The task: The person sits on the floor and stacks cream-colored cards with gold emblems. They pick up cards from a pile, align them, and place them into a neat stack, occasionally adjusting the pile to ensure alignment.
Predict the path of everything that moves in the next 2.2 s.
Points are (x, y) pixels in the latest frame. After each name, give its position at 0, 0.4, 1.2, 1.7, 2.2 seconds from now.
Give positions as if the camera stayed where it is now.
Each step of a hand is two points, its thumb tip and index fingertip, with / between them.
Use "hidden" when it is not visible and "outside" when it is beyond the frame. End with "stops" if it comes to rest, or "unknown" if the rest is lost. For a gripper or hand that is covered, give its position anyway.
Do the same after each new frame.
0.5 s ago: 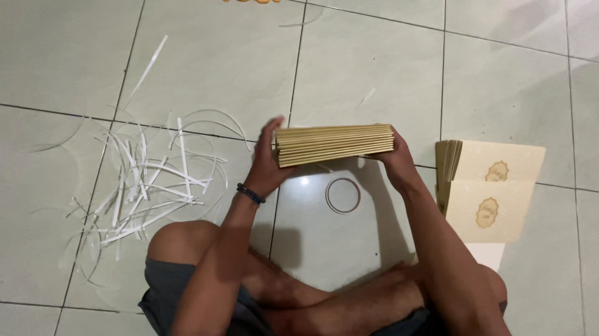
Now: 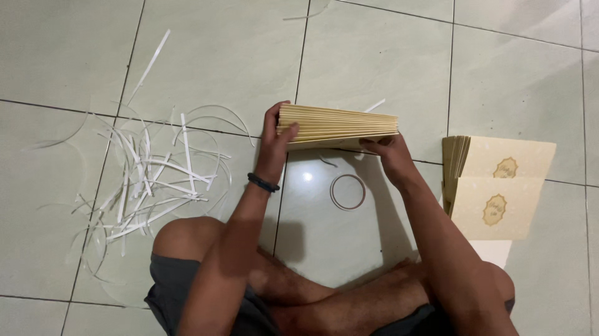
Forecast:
stack of cream-colored cards: (338, 127) (342, 127) (342, 132) (345, 137) (381, 128)
left hand: (297, 126)/(286, 102) (314, 153)/(286, 101) (311, 152)/(300, 135) (313, 148)/(308, 135) (338, 140)/(329, 120)
right hand: (361, 148)/(365, 125) (360, 153)/(366, 127) (323, 166)/(333, 116) (378, 147)/(372, 122) (411, 142)/(421, 124)

